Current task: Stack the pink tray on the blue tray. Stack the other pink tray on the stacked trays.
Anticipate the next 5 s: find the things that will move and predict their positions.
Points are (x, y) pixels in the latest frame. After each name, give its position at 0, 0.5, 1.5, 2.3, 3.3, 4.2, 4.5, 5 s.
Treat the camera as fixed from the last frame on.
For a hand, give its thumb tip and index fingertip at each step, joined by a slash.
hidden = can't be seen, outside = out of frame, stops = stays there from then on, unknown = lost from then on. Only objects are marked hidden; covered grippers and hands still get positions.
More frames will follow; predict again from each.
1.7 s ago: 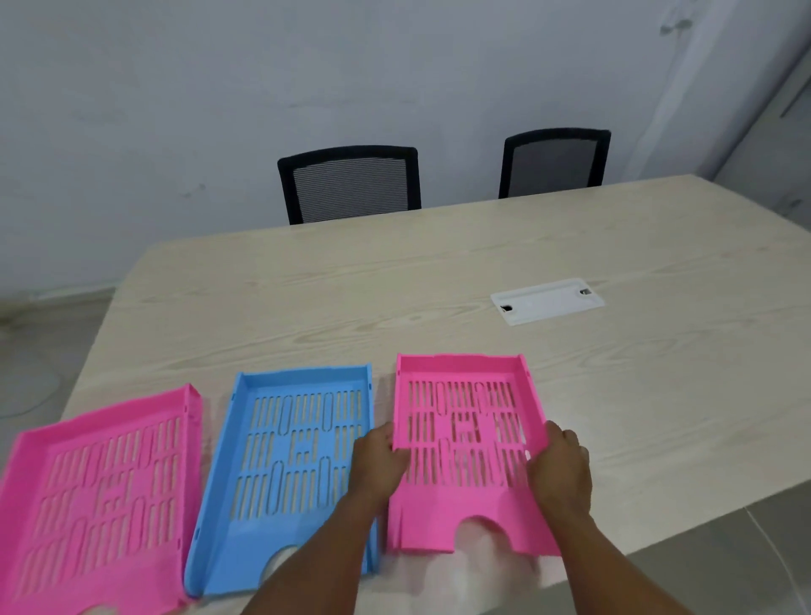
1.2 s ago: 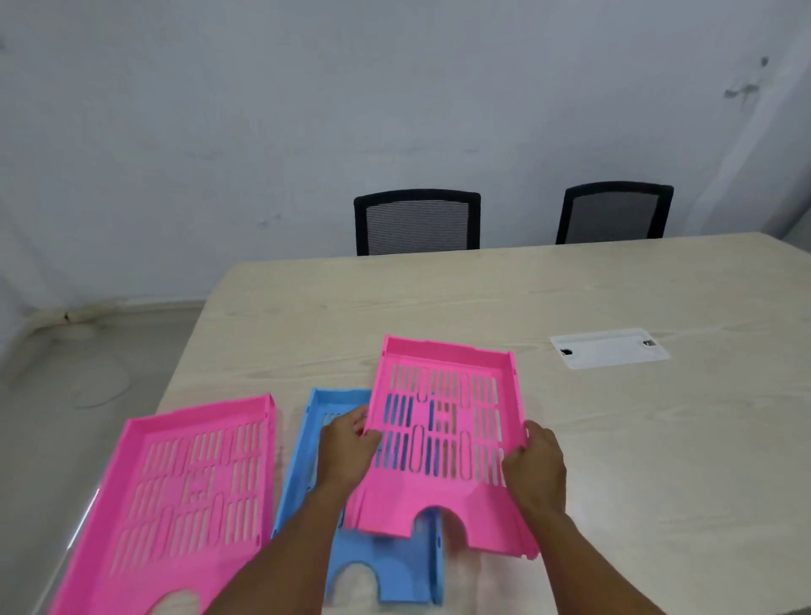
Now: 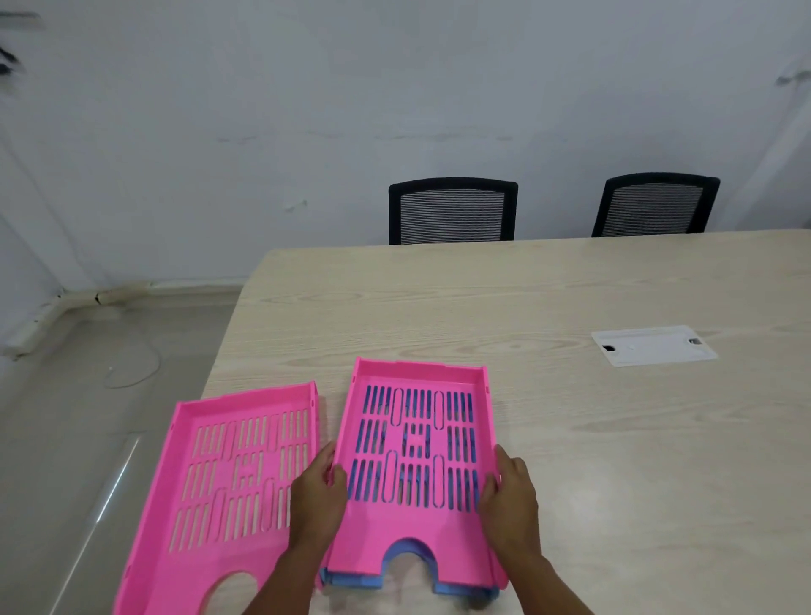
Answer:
pink plastic letter tray: (238, 488) (238, 488) (238, 488) (230, 484) (406, 434) (423, 438) (425, 438) (430, 433)
left hand: (336, 471)/(330, 441) (335, 475)/(347, 473) (236, 482)/(236, 464) (106, 570)/(119, 522) (325, 479)/(316, 467) (351, 476)/(343, 464) (352, 469)/(345, 460) (359, 469)/(352, 457)
right hand: (494, 475)/(497, 443) (498, 484)/(501, 467) (364, 439)/(362, 421) (297, 494)/(299, 453) (490, 449)/(484, 412) (513, 444)/(510, 413) (515, 445)/(513, 414) (519, 440)/(515, 409)

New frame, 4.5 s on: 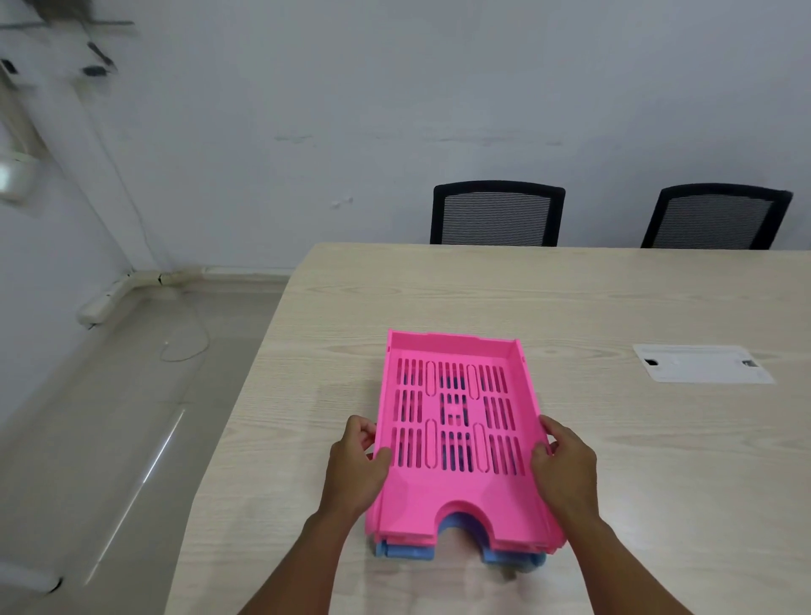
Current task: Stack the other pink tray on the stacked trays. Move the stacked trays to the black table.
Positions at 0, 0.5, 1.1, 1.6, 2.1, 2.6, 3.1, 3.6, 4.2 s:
pink plastic letter tray: (456, 445) (456, 445) (456, 445) (459, 447) (457, 448) (397, 472) (184, 544) outside outside
blue plastic letter tray: (456, 462) (456, 462) (456, 462) (458, 465) (456, 465) (400, 490) (198, 559) outside outside
pink plastic letter tray: (456, 427) (461, 423) (461, 421) (460, 425) (459, 426) (396, 454) (141, 544) outside outside
left hand: (386, 447)/(380, 437) (392, 449)/(386, 436) (399, 419)/(381, 422) (395, 421)/(395, 438) (405, 438)/(406, 430) (345, 495)/(340, 481) outside outside outside
right hand: (545, 442)/(545, 413) (550, 438)/(548, 408) (537, 421)/(558, 416) (542, 428)/(515, 450) (528, 439)/(503, 454) (464, 454)/(448, 465) (244, 479)/(230, 512) outside outside

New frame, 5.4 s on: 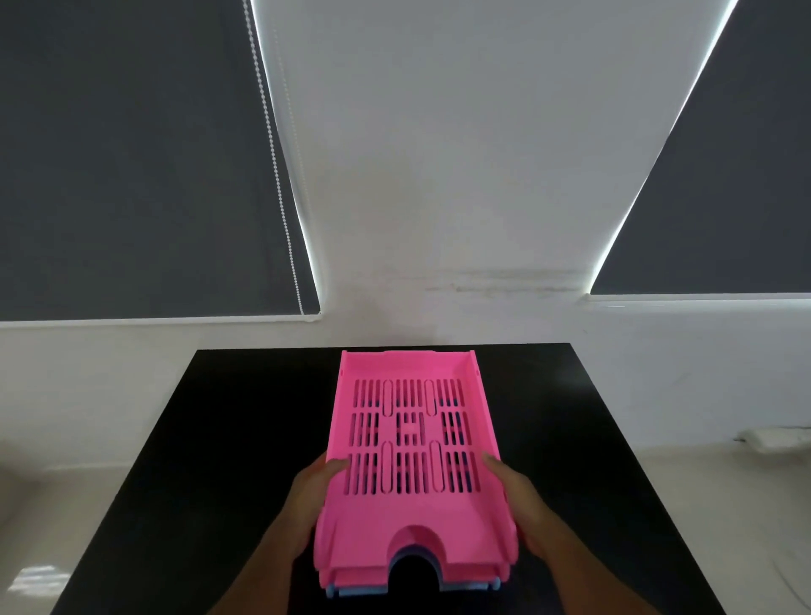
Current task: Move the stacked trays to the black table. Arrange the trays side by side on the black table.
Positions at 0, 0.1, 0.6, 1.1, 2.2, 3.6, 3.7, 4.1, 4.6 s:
pink plastic letter tray: (411, 469) (407, 461) (402, 452) (402, 452) (402, 452) (405, 448) (405, 449) (377, 426) (259, 457)
blue plastic letter tray: (411, 484) (407, 476) (405, 465) stops
pink plastic letter tray: (411, 449) (406, 441) (403, 429) (466, 408) (560, 473) (566, 468) stops
left hand: (352, 465)/(358, 459) (346, 451)/(356, 451) (341, 430)/(352, 434) (410, 407)/(426, 402) (518, 482)/(504, 451) (350, 482)/(359, 475) (351, 478)/(359, 472) (312, 453)/(318, 450) (151, 524)/(163, 499)
right hand: (482, 459)/(464, 469) (476, 449)/(461, 459) (476, 429)/(467, 415) (548, 421)/(543, 406) (659, 486)/(645, 482) (474, 464)/(469, 455) (477, 466)/(472, 454) (450, 450)/(444, 459) (317, 465)/(306, 469)

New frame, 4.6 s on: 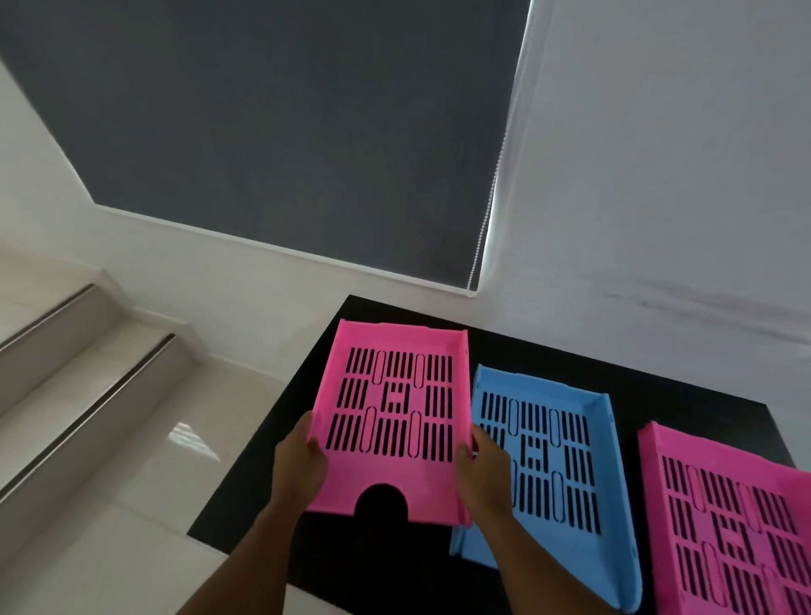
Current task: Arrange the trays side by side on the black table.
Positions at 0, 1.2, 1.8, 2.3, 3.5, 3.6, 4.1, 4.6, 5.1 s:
pink plastic letter tray: (394, 412) (376, 430) (376, 430) (376, 430) (393, 428) (393, 428) (398, 424) (410, 411) (427, 384)
blue plastic letter tray: (539, 469) (539, 469) (539, 469) (542, 469) (544, 470) (543, 469) (547, 468) (554, 456) (559, 424)
pink plastic letter tray: (735, 545) (735, 545) (735, 545) (735, 545) (697, 515) (697, 515) (703, 519) (707, 512) (704, 478)
left hand: (315, 441)/(325, 423) (378, 443)/(373, 415) (471, 478)/(453, 433) (469, 481)/(464, 447) (470, 480)/(468, 448) (470, 479)/(468, 447) (472, 476)/(468, 448) (479, 459)/(474, 430) (482, 427)/(481, 399)
right hand: (464, 444)/(455, 445) (490, 456)/(490, 437) (621, 538)/(675, 540) (628, 548)/(679, 538) (621, 546)/(634, 490) (621, 545)/(633, 486) (625, 551)/(642, 496) (625, 535)/(641, 486) (626, 500)/(637, 456)

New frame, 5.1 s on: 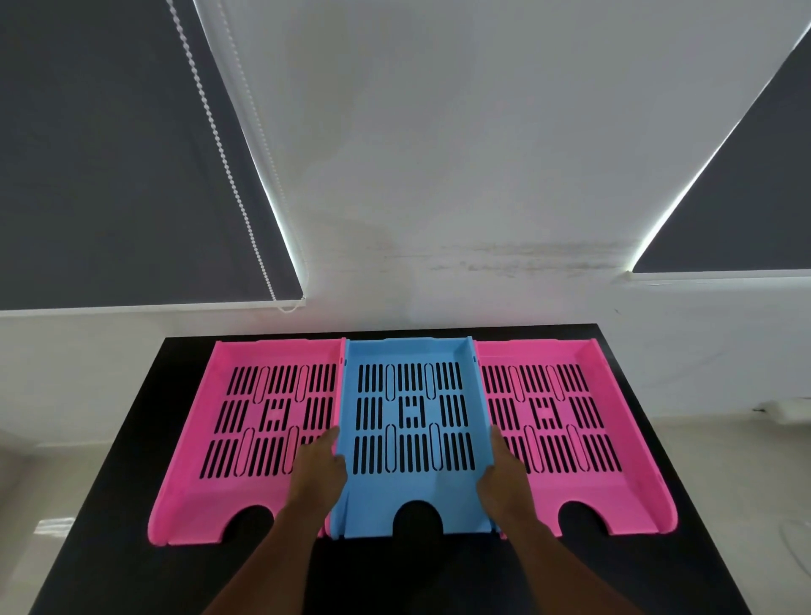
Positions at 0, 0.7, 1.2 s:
left hand: (337, 458)/(332, 424) (350, 476)/(340, 448) (413, 583)/(402, 523)
right hand: (490, 477)/(494, 426) (495, 471)/(486, 463) (509, 485)/(506, 463)

